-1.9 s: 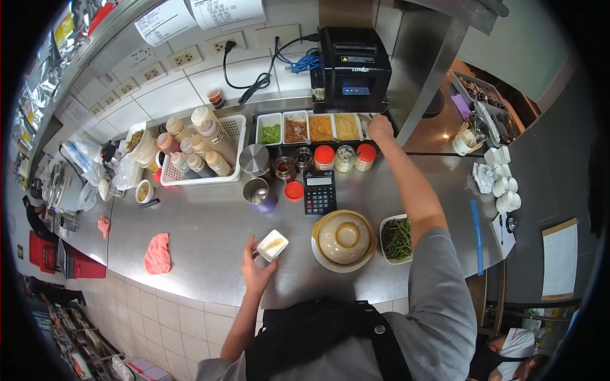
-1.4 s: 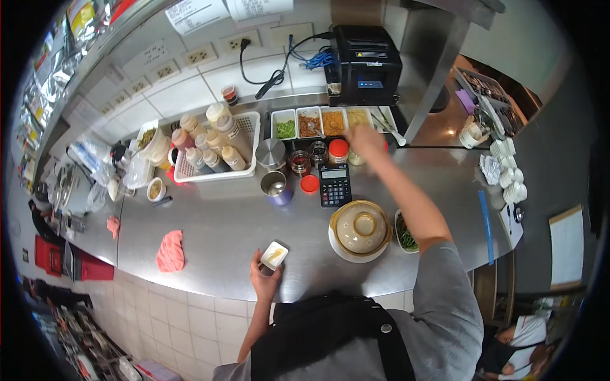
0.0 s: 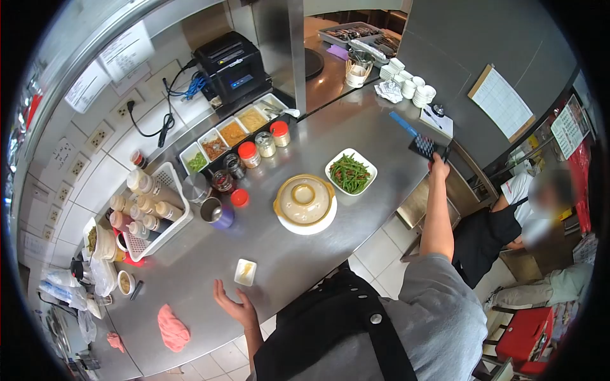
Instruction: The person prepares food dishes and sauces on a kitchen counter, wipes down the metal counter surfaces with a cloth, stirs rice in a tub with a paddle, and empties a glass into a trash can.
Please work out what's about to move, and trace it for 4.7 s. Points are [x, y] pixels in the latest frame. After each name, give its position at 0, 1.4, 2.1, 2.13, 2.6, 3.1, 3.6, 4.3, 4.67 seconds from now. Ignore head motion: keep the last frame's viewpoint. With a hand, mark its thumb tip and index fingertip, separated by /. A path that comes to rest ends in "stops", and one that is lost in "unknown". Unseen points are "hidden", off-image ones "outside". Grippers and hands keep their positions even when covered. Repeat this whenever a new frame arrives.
small white square sauce dish: [245, 272] [242, 274] [217, 289] [217, 289] [217, 289] [224, 285] [228, 286] stops
black calculator: [428, 149] [427, 123] stops
squeeze bottle of dark sauce: [150, 206] [150, 206] [150, 200] [150, 200] [130, 201] [242, 266] [269, 249] stops
left hand: [237, 288]/[220, 279] [250, 282]/[225, 273] [213, 336]/[210, 331] [212, 336]/[209, 332] [225, 318]/[213, 309] [236, 290]/[207, 278] [239, 292]/[207, 279] stops
right hand: [433, 148]/[435, 153] [289, 139]/[283, 139] [145, 211]/[147, 202] [145, 210]/[148, 204] [123, 216]/[122, 189] [232, 279]/[225, 256] [258, 270]/[236, 260] [248, 263]/[238, 260] [249, 264]/[239, 260]

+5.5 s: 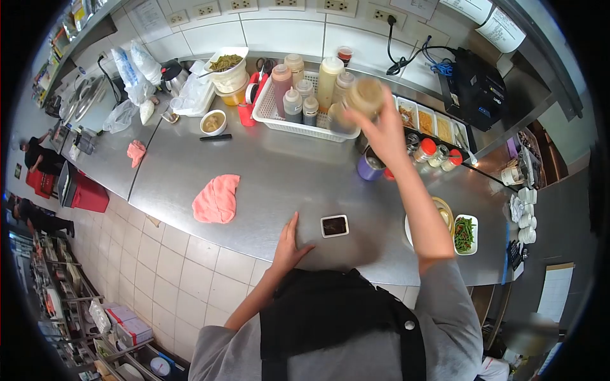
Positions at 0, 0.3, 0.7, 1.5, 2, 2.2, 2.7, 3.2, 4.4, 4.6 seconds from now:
small white square sauce dish: [335, 226] [335, 226] [335, 226] [353, 230] [471, 201] [487, 193] [486, 163] stops
squeeze bottle of dark sauce: [356, 104] [321, 87] [325, 99] stops
large pink cloth: [215, 200] [215, 200] [216, 192] [279, 182] [296, 213] [308, 232] [315, 240] stops
lidded clay pot on white plate: [440, 217] [440, 217] [440, 217] [440, 217] [440, 217] [440, 217] [440, 217] [440, 217] [440, 217] [425, 219]
left hand: [312, 244]/[296, 211] [290, 236]/[275, 214] [236, 186]/[231, 173] [303, 183]/[302, 168] [324, 209]/[319, 196] [336, 227]/[330, 213] [345, 232]/[337, 219] [343, 232]/[335, 218] [397, 222]/[399, 194] [399, 226]/[402, 195]
right hand: [344, 114]/[363, 86] [313, 85]/[326, 67] [325, 177]/[324, 151] [357, 239]/[359, 218] [470, 210]/[474, 193] [485, 200]/[489, 187] [483, 168]/[487, 158] [478, 160]/[483, 148] [442, 238]/[442, 229] [434, 240]/[439, 225]

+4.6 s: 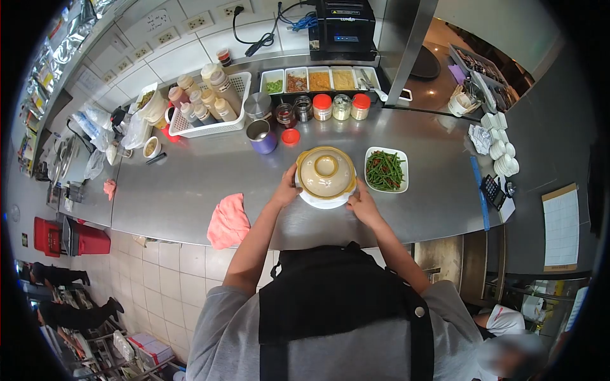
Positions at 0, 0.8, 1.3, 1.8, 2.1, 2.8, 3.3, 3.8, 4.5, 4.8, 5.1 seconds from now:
left hand: [303, 189]/[297, 157] [282, 207]/[282, 199] [265, 288]/[266, 279] [264, 286]/[260, 282] [254, 289]/[257, 290] [296, 246]/[287, 230] [294, 246]/[285, 233] [293, 252]/[285, 235] [296, 247]/[286, 235] [296, 242]/[287, 235] [294, 241]/[286, 234]
right hand: [351, 195]/[357, 177] [345, 225]/[351, 215] [305, 265]/[304, 263] [302, 269]/[303, 266] [305, 259]/[308, 256] [308, 250]/[309, 224] [306, 249]/[309, 226] [299, 244]/[306, 234] [299, 243]/[305, 235] [302, 244]/[311, 236] [305, 243]/[312, 236]

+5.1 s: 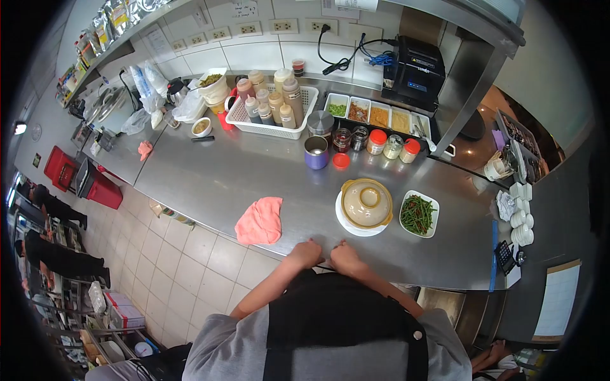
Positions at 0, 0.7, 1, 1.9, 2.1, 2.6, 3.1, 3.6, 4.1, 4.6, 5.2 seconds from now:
large pink cloth: [260, 222] [260, 222] [260, 223] [257, 213] [258, 212] [258, 211] [259, 211] [261, 206] [262, 206] [260, 211] [291, 227]
left hand: [320, 256]/[314, 247] [278, 225]/[271, 208] [276, 227]/[269, 210] [276, 214]/[269, 198] unknown
right hand: [329, 261]/[336, 256] [324, 260]/[333, 255] [318, 258]/[328, 251] [329, 263]/[337, 254] [331, 265]/[340, 250] [332, 266]/[340, 249] [339, 275]/[340, 272] [341, 281]/[340, 282] [384, 300]/[379, 299] [468, 279]/[465, 281] [479, 267]/[473, 270]

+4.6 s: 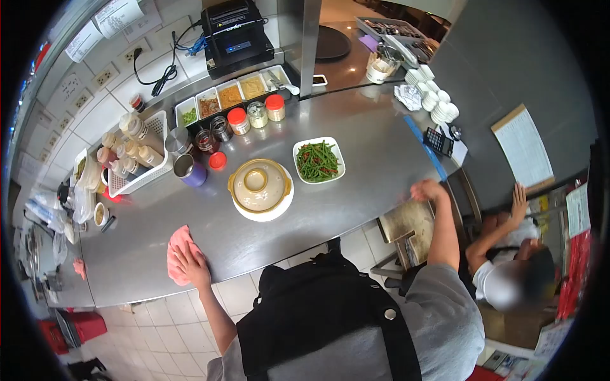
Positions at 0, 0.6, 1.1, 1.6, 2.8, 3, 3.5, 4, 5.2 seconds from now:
black calculator: [438, 142] [438, 142] [435, 141] [403, 157] [444, 160] [444, 160] [444, 160] [444, 160] hidden
large pink cloth: [184, 255] [215, 252] [215, 251] [208, 253] [198, 254] [198, 254] [198, 256] [198, 256] [144, 273]
left hand: [196, 249]/[185, 239] [224, 243]/[215, 234] [223, 242]/[214, 233] [218, 248]/[209, 238] [207, 248]/[199, 237] [208, 247]/[197, 237] [254, 216]/[247, 214] [230, 215]/[233, 217] [217, 369]/[216, 367]
right hand: [412, 185]/[410, 188] [416, 169]/[411, 174] [444, 146]/[443, 150] [416, 153]/[421, 149] [411, 160]/[412, 151] [367, 163]/[366, 155] [336, 160]/[331, 161] [305, 223]/[318, 228] [137, 289]/[127, 281]

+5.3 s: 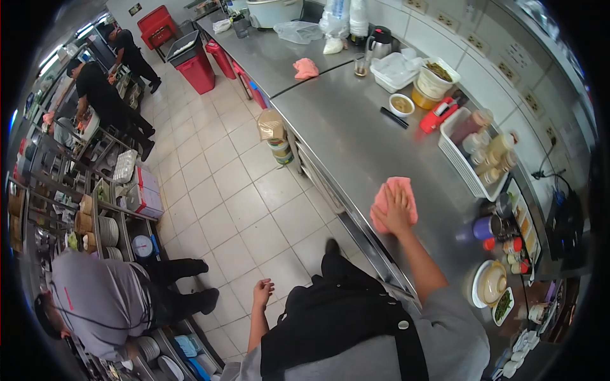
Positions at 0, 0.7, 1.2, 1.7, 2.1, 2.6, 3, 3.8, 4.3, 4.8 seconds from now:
large pink cloth: [394, 204] [286, 86] [290, 61] [285, 61] [307, 59] [279, 40] [287, 36] [273, 39] [215, 34] [216, 41]
clear empty plastic bag: [298, 31] [298, 31] [298, 31] [298, 31] [285, 44] [218, 44] [235, 39] [216, 37] [189, 46] [194, 42]
gray water bottle with black lid: [240, 26] [240, 26] [240, 26] [240, 26] [240, 26] [240, 26] [240, 26] [214, 22] [186, 34] [192, 30]
left hand: [268, 279]/[269, 276] [232, 197]/[232, 199] [191, 132]/[192, 133] [279, 24]/[283, 13] [272, 40]/[275, 37] [216, 39]/[216, 42] [237, 32]/[234, 25] [219, 25]/[216, 23] [192, 37]/[187, 37] [198, 33]/[194, 32]
right hand: [377, 201]/[385, 181] [271, 81]/[276, 70] [276, 53]/[284, 46] [273, 51]/[283, 44] [299, 46]/[309, 41] [270, 35]/[275, 31] [278, 30]/[282, 25] [265, 31]/[271, 27] [217, 28]/[214, 31] [214, 38]/[213, 37]

